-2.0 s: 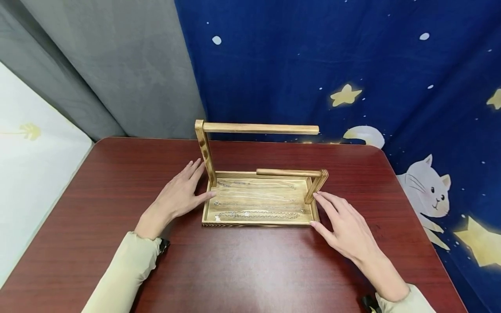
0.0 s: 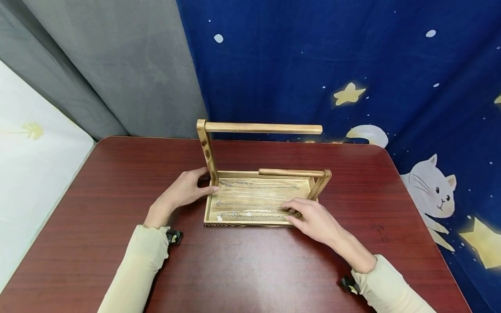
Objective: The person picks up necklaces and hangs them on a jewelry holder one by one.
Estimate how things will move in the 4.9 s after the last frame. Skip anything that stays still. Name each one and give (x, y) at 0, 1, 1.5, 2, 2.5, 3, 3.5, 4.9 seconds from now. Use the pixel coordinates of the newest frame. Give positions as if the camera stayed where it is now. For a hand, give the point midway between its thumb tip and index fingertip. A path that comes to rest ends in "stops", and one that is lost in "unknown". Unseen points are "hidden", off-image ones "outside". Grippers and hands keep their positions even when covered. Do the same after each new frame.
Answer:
right hand: (279, 213) (274, 213) (272, 214) (271, 214) (271, 216) (271, 213) (271, 212) (267, 209)

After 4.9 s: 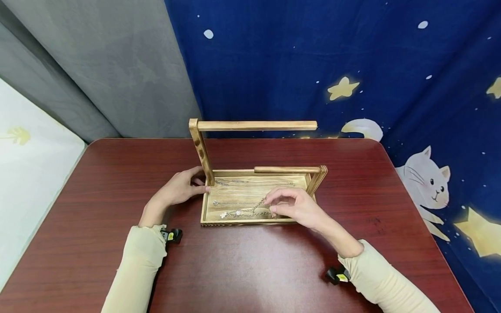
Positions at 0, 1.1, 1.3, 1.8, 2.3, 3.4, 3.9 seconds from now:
chunky silver chain necklace with white charms: (255, 210) (263, 203) (269, 201) (281, 200) (302, 188) (334, 162) (324, 151)
right hand: (264, 207) (273, 196) (275, 194) (289, 188) (317, 170) (354, 128) (338, 118)

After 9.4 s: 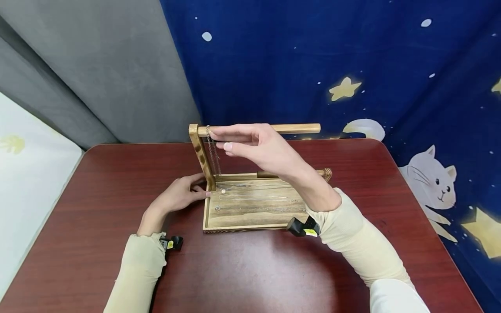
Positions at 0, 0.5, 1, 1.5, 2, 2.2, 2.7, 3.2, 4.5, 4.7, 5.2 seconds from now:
right hand: (213, 139) (227, 145) (240, 149) (257, 154) (273, 155) (278, 157) (289, 160) (301, 164) (307, 185) (307, 188) (301, 193)

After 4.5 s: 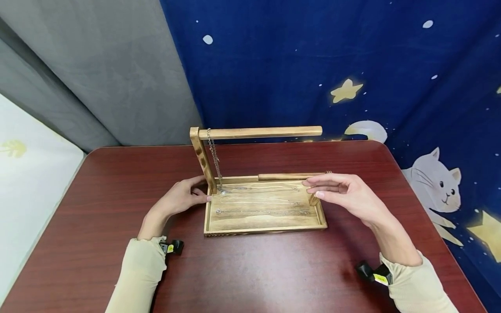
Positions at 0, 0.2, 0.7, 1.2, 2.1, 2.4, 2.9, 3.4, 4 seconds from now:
right hand: (308, 187) (308, 190) (303, 196) (297, 201) (285, 206) (279, 207) (274, 208) (268, 209) (262, 210)

